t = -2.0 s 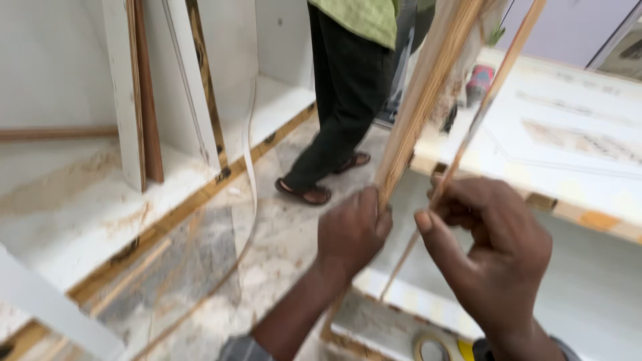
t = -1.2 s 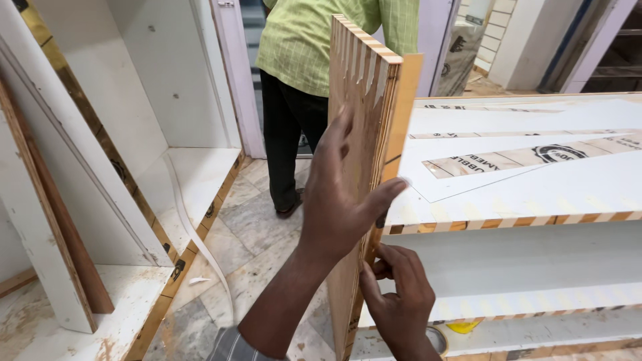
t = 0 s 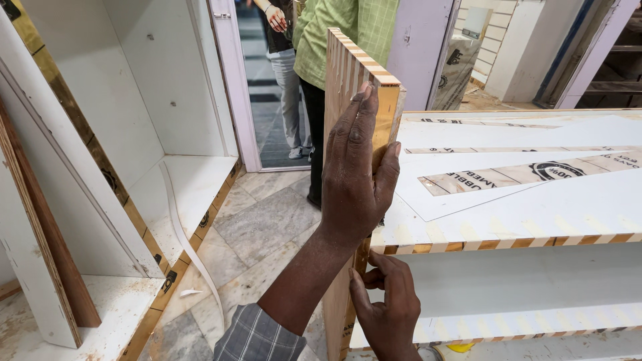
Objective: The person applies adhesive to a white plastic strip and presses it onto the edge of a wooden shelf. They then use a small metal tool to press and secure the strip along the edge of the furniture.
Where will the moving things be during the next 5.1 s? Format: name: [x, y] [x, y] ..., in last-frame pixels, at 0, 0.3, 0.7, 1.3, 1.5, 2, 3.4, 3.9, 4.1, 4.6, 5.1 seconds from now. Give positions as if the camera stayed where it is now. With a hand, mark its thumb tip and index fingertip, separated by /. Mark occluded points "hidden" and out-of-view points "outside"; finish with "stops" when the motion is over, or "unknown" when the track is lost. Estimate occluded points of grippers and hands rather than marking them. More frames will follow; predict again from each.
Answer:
gold-faced edge banding strip: [362, 253] [360, 256] [359, 257] [362, 261] [364, 254] [360, 245] [372, 247] [384, 243] [385, 245] [382, 249] [374, 254]
left hand: [397, 145]/[367, 98] [394, 144]/[368, 97] [393, 144]/[366, 97] [397, 145]/[371, 96] [416, 147]/[377, 90] [402, 103]/[396, 72] [409, 116]/[398, 95] [417, 120]/[410, 101] [417, 125]/[409, 100] [407, 124]/[407, 92] [401, 119]/[402, 100]
right hand: [353, 275]/[373, 256] [352, 273]/[373, 255] [351, 272]/[373, 247] [354, 269]/[375, 250] [356, 265]/[377, 245] [351, 261]/[370, 241] [365, 263]/[375, 262] [373, 264]/[382, 264] [376, 264]/[386, 266] [376, 267]/[386, 253] [375, 275]/[380, 249]

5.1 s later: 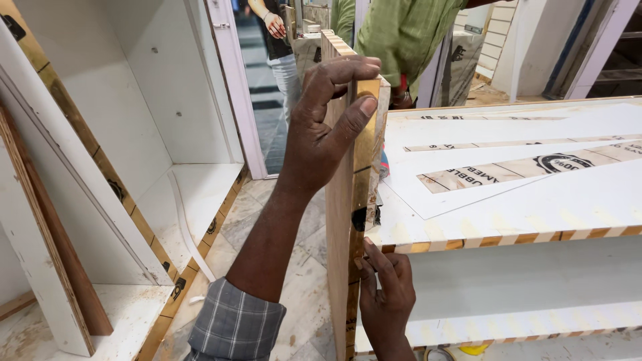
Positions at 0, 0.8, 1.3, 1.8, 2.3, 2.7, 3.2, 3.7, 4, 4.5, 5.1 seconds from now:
gold-faced edge banding strip: [356, 244] [350, 241] [344, 242] [340, 240] [340, 242] [341, 241] [343, 246] [341, 246] [339, 249] stops
left hand: [370, 102]/[370, 83] [364, 103]/[365, 83] [361, 103]/[360, 84] [356, 100]/[354, 80] [354, 100]/[355, 85] [357, 102]/[355, 84] [362, 109]/[359, 85] [361, 120]/[336, 86] [367, 137]/[339, 126] [366, 134]/[340, 130] [364, 138]/[346, 126]
right hand: [365, 267]/[368, 240] [364, 180]/[380, 149] [358, 163]/[370, 126] [358, 165]/[363, 121] [356, 166]/[364, 122] [353, 165]/[379, 113] [353, 165]/[370, 110] [351, 166]/[377, 93] [362, 161]/[376, 91] [375, 157]/[381, 90] [381, 145]/[385, 89]

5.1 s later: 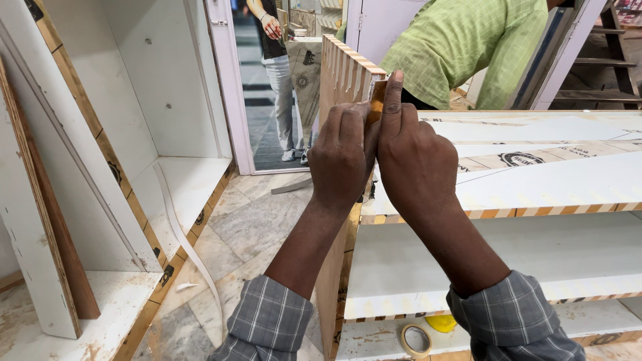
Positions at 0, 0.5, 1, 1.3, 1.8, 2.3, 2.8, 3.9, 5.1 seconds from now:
right hand: [391, 127]/[403, 75] [388, 132]/[390, 82] [387, 131]/[388, 78] [379, 139]/[398, 77] [376, 142]/[404, 79] [377, 147]/[391, 99] [375, 149]/[388, 99] [372, 146]/[392, 90] [371, 147]/[397, 87]

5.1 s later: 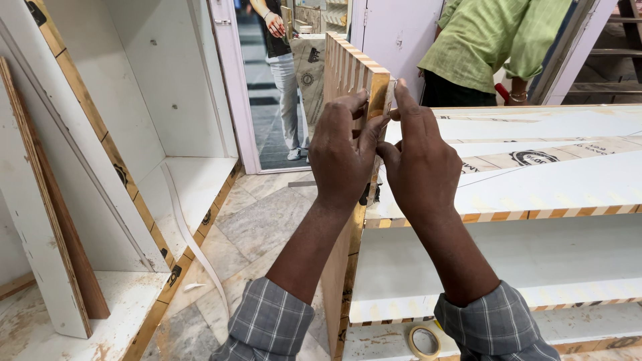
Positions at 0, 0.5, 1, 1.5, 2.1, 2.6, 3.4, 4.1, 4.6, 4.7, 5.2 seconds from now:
gold-faced edge banding strip: [358, 223] [359, 225] [359, 221] [363, 229] [352, 226] [352, 226] [350, 228] [342, 263] [332, 269] [332, 268] [279, 253]
left hand: [384, 115]/[363, 96] [382, 115]/[363, 94] [383, 116]/[357, 89] [367, 172]/[345, 143] [349, 240]/[339, 233] [349, 241]/[340, 234] [346, 252]/[331, 236] [335, 331]/[328, 326] [329, 326]/[322, 320] [330, 328]/[324, 321] [337, 351]/[332, 342]
right hand: [378, 146]/[404, 84] [378, 149]/[392, 89] [375, 145]/[391, 79] [381, 161]/[410, 129] [357, 252]/[363, 245] [362, 252]/[360, 240] [370, 287]/[375, 277] [345, 342]/[360, 327] outside outside outside

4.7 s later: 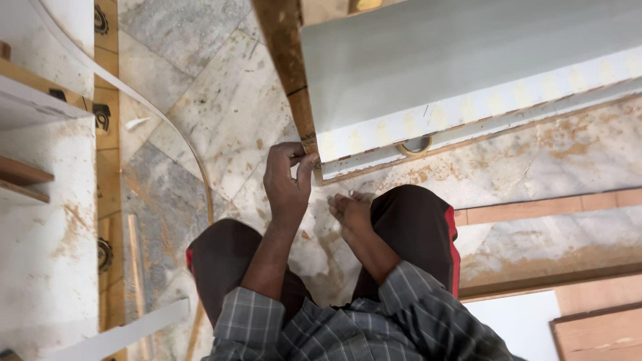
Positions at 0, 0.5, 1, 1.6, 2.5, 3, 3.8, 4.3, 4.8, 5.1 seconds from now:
gold-faced edge banding strip: [293, 75] [215, 70] [252, 117] [294, 140] [300, 139] [300, 140] [307, 141] [302, 140] [293, 135] [284, 131]
left hand: [314, 157]/[302, 151] [332, 163]/[324, 154] [335, 158]/[330, 153] [344, 158]/[337, 152] [346, 157]/[339, 154] [345, 158]/[338, 155] [346, 159]/[338, 155] [346, 160]/[340, 156] [348, 163]/[343, 157] [349, 168]/[342, 158]
right hand: [341, 199]/[353, 191] [325, 193]/[331, 187] [342, 189]/[353, 172] [333, 182]/[350, 162] [331, 183]/[350, 159] [331, 182]/[347, 160] [355, 169]/[358, 160] [354, 170]/[354, 160] [348, 172]/[353, 163] [341, 172]/[353, 164]

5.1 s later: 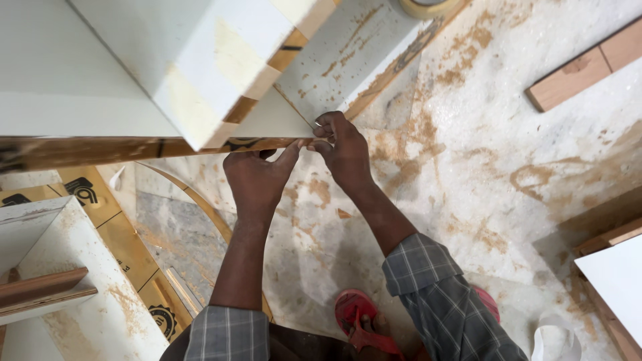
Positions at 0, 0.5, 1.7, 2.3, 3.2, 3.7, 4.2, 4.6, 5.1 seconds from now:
gold-faced edge banding strip: [150, 148] [111, 162] [23, 155] [66, 134] [105, 124] [86, 132] [87, 141] [100, 151] [138, 129]
left hand: [300, 142]/[281, 131] [234, 174]/[204, 164] [136, 201]/[94, 212] [221, 187]/[195, 191] [198, 192]/[166, 188] [202, 188]/[172, 186] [229, 188]/[193, 177] [236, 179]/[200, 169] [307, 159]/[281, 147]
right hand: [309, 144]/[320, 121] [308, 161]/[319, 133] [251, 181]/[274, 138] [258, 182]/[278, 155] [254, 185]/[268, 170] [254, 187]/[271, 172] [254, 183]/[270, 139] [303, 168]/[308, 129] [326, 153]/[324, 115]

